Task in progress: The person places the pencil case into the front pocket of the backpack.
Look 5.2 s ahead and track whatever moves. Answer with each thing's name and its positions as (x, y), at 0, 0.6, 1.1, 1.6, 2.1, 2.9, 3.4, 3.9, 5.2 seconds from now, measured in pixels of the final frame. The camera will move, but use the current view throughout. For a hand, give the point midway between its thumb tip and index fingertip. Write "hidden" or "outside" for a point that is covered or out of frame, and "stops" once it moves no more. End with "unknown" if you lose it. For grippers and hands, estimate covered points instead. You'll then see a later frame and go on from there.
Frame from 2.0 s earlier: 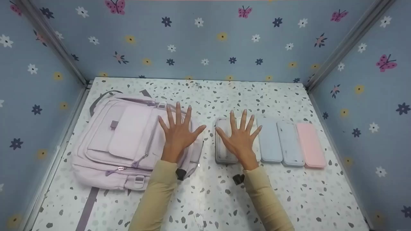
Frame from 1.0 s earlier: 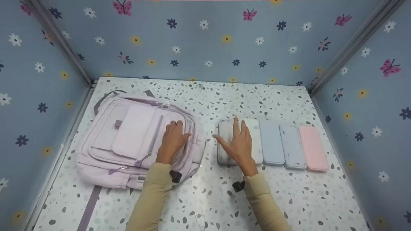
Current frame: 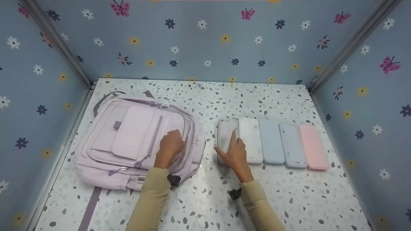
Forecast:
gray pencil case: (228, 141) (227, 141) (223, 140) (221, 140) (221, 139) (220, 129) (200, 129) (182, 135) (162, 130)
left hand: (176, 137) (167, 131) (157, 121) (146, 116) (140, 116) stops
right hand: (221, 136) (219, 142) (216, 145) (215, 148) (217, 147) (219, 137) (204, 137) (188, 141) (172, 133)

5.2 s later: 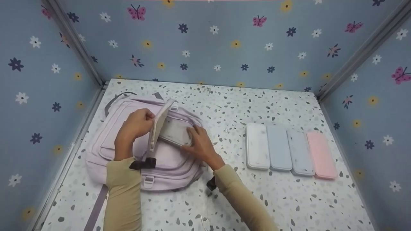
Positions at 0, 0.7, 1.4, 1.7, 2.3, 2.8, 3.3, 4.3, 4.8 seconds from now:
right hand: (181, 135) (178, 129) (179, 130) (172, 131) (168, 131) (179, 125) (194, 124) (238, 129) (247, 134)

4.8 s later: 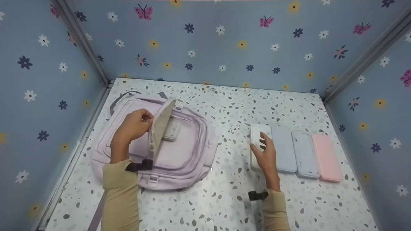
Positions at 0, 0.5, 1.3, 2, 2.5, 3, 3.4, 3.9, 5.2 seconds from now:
white pencil case: (261, 147) (261, 147) (260, 147) (260, 146) (261, 143) (261, 140) (260, 136) (257, 131) (221, 132)
right hand: (251, 135) (261, 143) (258, 152) (253, 155) (255, 153) (256, 150) (257, 147) (255, 143) (227, 145)

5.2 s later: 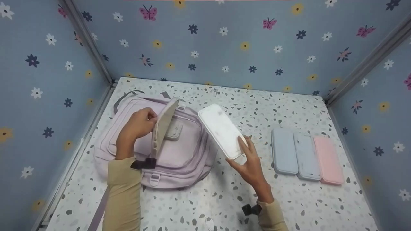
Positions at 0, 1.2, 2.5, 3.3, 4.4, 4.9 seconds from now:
white pencil case: (223, 132) (192, 153) (179, 154) (170, 151) (169, 150) (165, 148)
right hand: (228, 145) (203, 161) (191, 157) (177, 151) (177, 151) (170, 147)

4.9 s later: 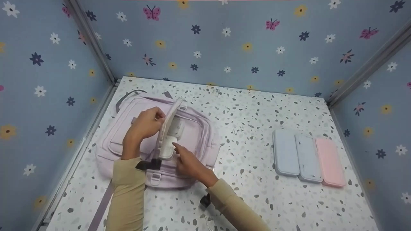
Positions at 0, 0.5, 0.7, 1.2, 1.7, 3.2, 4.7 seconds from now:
right hand: (172, 147) (176, 146) (179, 144) (189, 139) (202, 135) (245, 135) (283, 152)

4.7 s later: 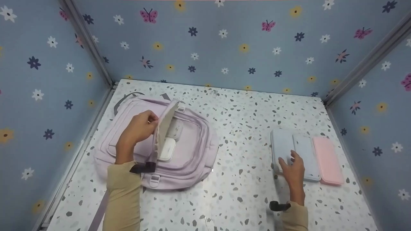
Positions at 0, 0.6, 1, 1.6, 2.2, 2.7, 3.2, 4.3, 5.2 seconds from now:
plain light blue pencil case: (283, 151) (284, 151) (281, 151) (281, 150) (283, 149) (286, 147) (286, 144) (282, 137) (267, 130)
right hand: (281, 152) (283, 159) (277, 159) (276, 160) (279, 159) (282, 157) (283, 155) (280, 149) (267, 143)

